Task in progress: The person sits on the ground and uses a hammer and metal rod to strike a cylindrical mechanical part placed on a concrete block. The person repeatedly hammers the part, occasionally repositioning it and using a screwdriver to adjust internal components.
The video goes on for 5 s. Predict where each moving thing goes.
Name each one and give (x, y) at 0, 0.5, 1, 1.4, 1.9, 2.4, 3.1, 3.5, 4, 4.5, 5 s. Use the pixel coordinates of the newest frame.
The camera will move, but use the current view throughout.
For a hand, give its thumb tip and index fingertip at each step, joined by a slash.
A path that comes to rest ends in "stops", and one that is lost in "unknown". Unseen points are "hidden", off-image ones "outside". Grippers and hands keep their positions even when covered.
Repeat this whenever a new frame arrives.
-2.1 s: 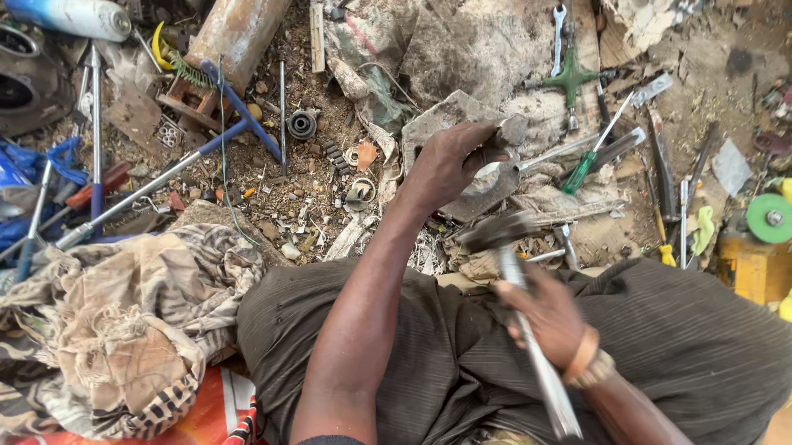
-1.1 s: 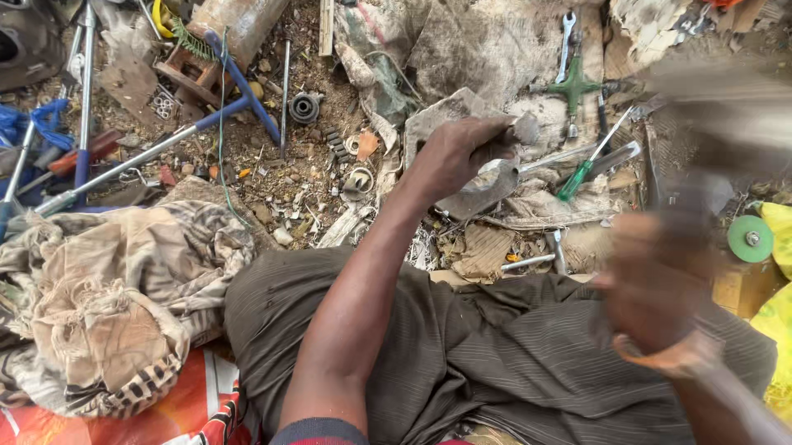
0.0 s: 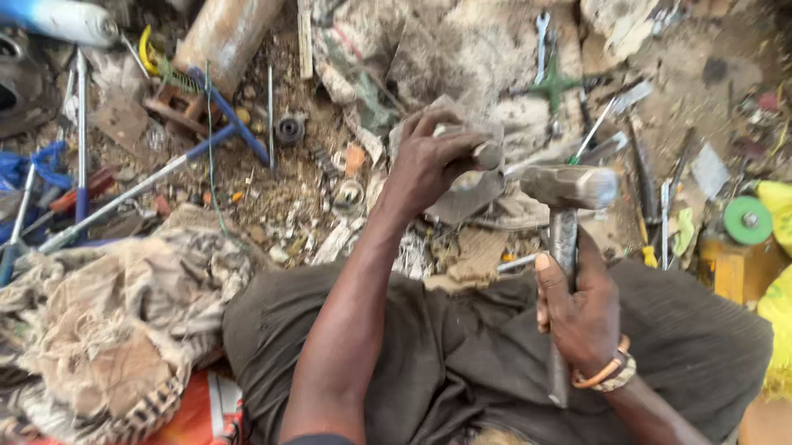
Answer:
steel-handled hammer: (564, 247) (460, 310) stops
thick dark metal punch: (484, 156) hidden hidden hidden (346, 222) stops
round silver mechanical hub: (463, 177) (463, 177) (463, 177) (464, 164) (456, 160) (457, 157) (458, 158) (459, 155) (461, 158) (458, 150) (455, 141)
yellow-handled screwdriver: (646, 242) (646, 242) (641, 260) (671, 245) (553, 207) (539, 193) (530, 180) (525, 191) (518, 180) (479, 207) outside
small dark seal ring: hidden (452, 152) (452, 152) (452, 152) (452, 152) (451, 146) (452, 144) (451, 140) (360, 248) (220, 413) outside
left hand: (478, 161)/(482, 138) (364, 164)/(361, 160) (391, 187)/(382, 183) (415, 200)/(397, 155) (454, 201)/(422, 141) (463, 191)/(433, 157) (468, 196)/(436, 162) (471, 188)/(442, 164) (469, 200)/(442, 170) (471, 144)/(447, 124) (453, 129)/(434, 138)
right hand: (540, 264)/(550, 236) (468, 307)/(476, 294) (628, 266)/(642, 257) (652, 259)/(651, 248) (585, 258)/(579, 226) (573, 239)/(565, 206) (580, 225)/(574, 203) (554, 230)/(541, 197) (541, 220)/(538, 197) (526, 232)/(521, 201) outside

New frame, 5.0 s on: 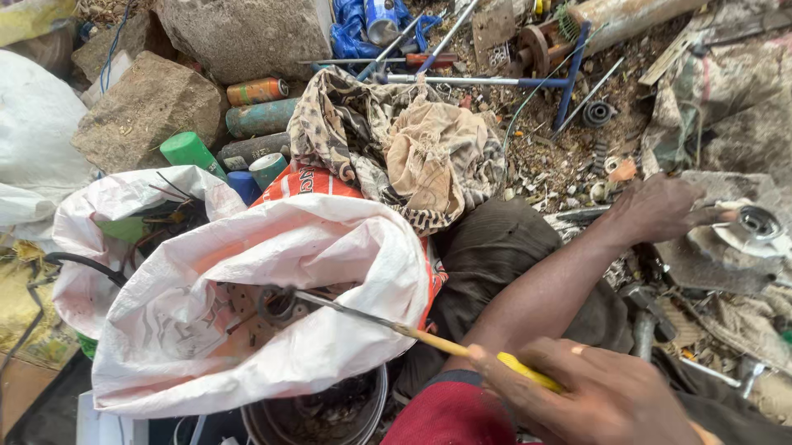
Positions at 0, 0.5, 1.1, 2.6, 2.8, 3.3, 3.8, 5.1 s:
round silver mechanical hub: (754, 227) (731, 242) (700, 262) (716, 254) (716, 252) (714, 251) (740, 249) (735, 253)
yellow-handled screwdriver: (458, 350) outside outside (773, 337) (774, 339) (769, 322) (787, 285) outside
left hand: (743, 218)/(695, 214) (702, 241)/(694, 199) (661, 301)/(691, 216) (688, 293)/(684, 216) (690, 290)/(685, 214) (682, 290)/(684, 213) (713, 272)/(715, 214) (694, 275)/(688, 231)
right hand: (532, 405)/(497, 364) outside outside (756, 401)/(772, 383) (758, 390)/(765, 378) (754, 365)/(740, 350) (763, 335)/(773, 293) outside

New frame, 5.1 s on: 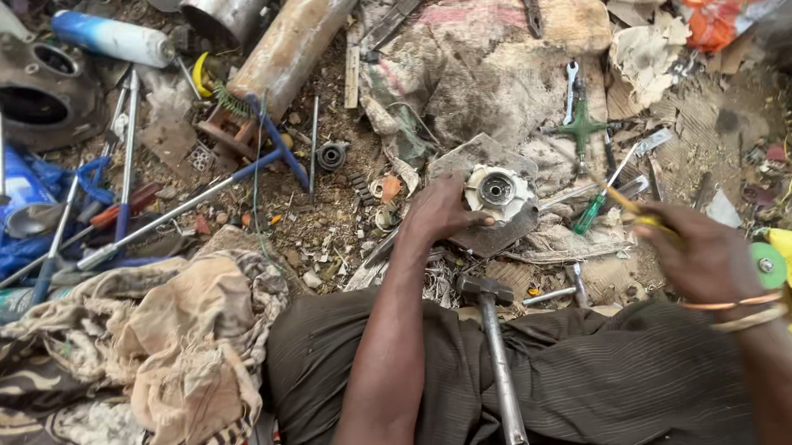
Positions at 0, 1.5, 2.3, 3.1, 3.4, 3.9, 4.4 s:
yellow-handled screwdriver: (631, 208) (607, 257) stops
steel rod with socket end: (569, 193) (569, 193) (569, 193) (569, 193) (539, 203) hidden hidden
left hand: (489, 222)/(466, 185) (459, 205)/(451, 196) (348, 166)/(340, 161) (374, 154)/(368, 162) (391, 172)/(383, 177) (369, 160)/(361, 168) (210, 134)/(215, 139)
right hand: (643, 239)/(641, 227) (501, 243)/(508, 238) (656, 285)/(632, 281) (675, 207)/(687, 175) (538, 235)/(513, 203) (529, 250)/(511, 226) (216, 197)/(185, 161)

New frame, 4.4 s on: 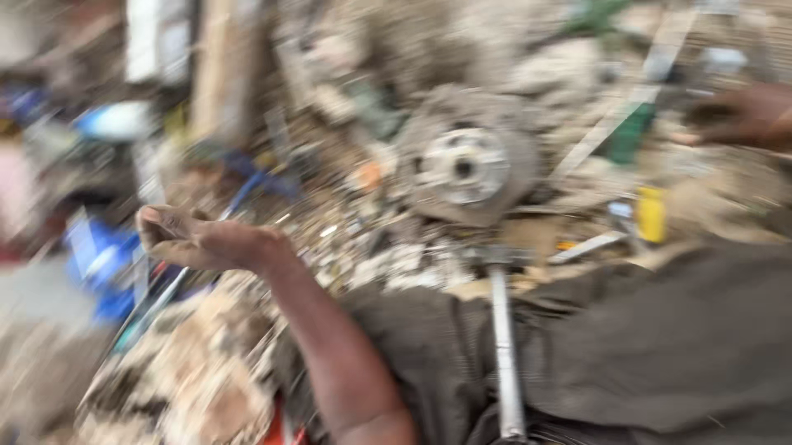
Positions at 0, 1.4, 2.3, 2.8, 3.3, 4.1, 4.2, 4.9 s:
round silver mechanical hub: (465, 166) (465, 166) (487, 175) (492, 169) (490, 161) (491, 164) (491, 166) (493, 158)
steel rod with socket end: hidden (515, 124) (476, 149) (481, 150) (496, 146) (491, 147) (493, 150) (490, 142)
left hand: (172, 189)/(184, 189) (481, 156)/(484, 139) (494, 167)/(495, 149) (497, 215)/(484, 121) (511, 206)/(476, 116) (507, 212)/(479, 117) (508, 207)/(473, 117) (524, 199)/(471, 121)
right hand: (226, 224)/(185, 206) (485, 140)/(484, 111) (483, 155)/(475, 132) (490, 150)/(491, 138) (500, 140)/(513, 126) (507, 127)/(526, 118) (498, 138)/(514, 128) (486, 142)/(503, 126)

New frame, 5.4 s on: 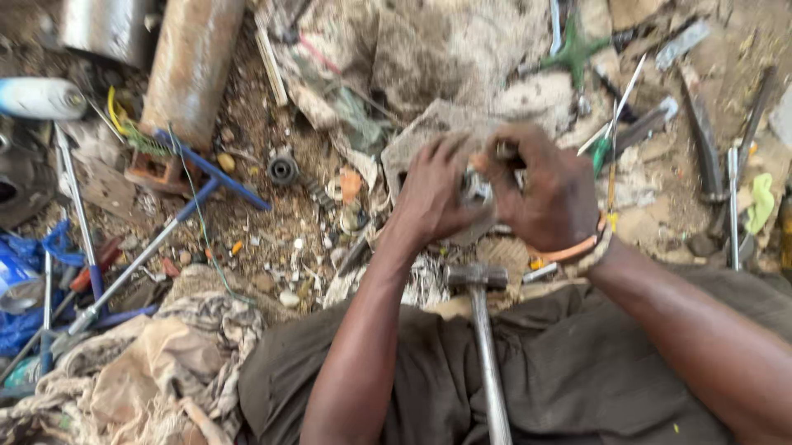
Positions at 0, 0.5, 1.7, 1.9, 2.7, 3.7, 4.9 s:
round silver mechanical hub: (476, 185) (474, 178) (477, 185) (475, 186) (483, 184) (464, 179) (458, 166)
steel rod with socket end: (501, 153) (508, 161) (491, 161) (479, 161) (496, 156) (488, 165) (474, 169)
left hand: (480, 207)/(475, 135) (491, 215)/(451, 133) (498, 226)/(464, 138) (497, 226)/(464, 137) (495, 177)/(489, 145) (485, 220)/(449, 138) (483, 196)/(439, 146)
right hand: (478, 162)/(496, 146) (488, 156)/(507, 150) (474, 164)/(471, 144) (469, 171)/(470, 138) (481, 171)/(490, 143) (480, 159)/(491, 152) (460, 164)/(475, 155)

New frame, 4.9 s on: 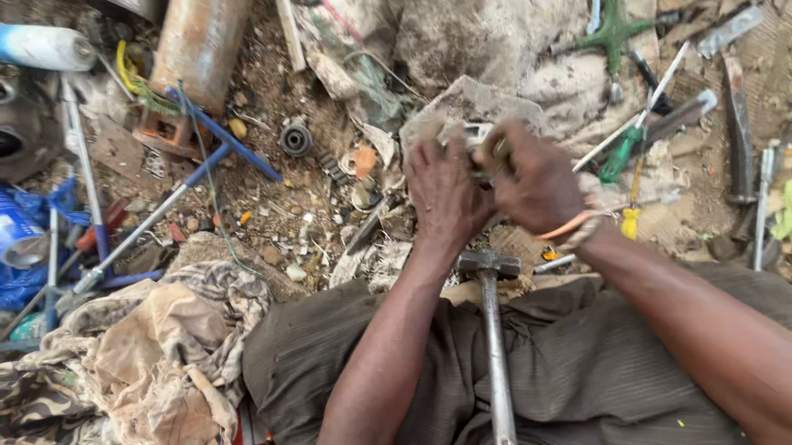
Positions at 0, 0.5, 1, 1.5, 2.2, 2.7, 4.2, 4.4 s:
steel-handled hammer: (493, 328) (493, 328) (493, 328) (493, 328) (493, 328) (502, 317) (699, 200) outside
round silver mechanical hub: (478, 148) (490, 168) (488, 163) (483, 161) hidden hidden (460, 148) (460, 149)
steel rod with socket end: (497, 151) (525, 144) (532, 136) (509, 146) (529, 147) (524, 126) (544, 124) (544, 125)
left hand: (501, 181)/(461, 125) (494, 217)/(476, 121) (513, 209)/(464, 124) (508, 198)/(461, 124) (525, 134)/(515, 136) (526, 114)/(523, 121) (533, 121)/(535, 109) (530, 125)/(539, 103)
right hand: (483, 145)/(501, 135) (518, 128)/(544, 120) (511, 132)/(533, 127) (490, 149)/(511, 138) (500, 162)/(523, 141) (483, 302)/(502, 281) (682, 210)/(672, 205) (740, 205)/(700, 196)

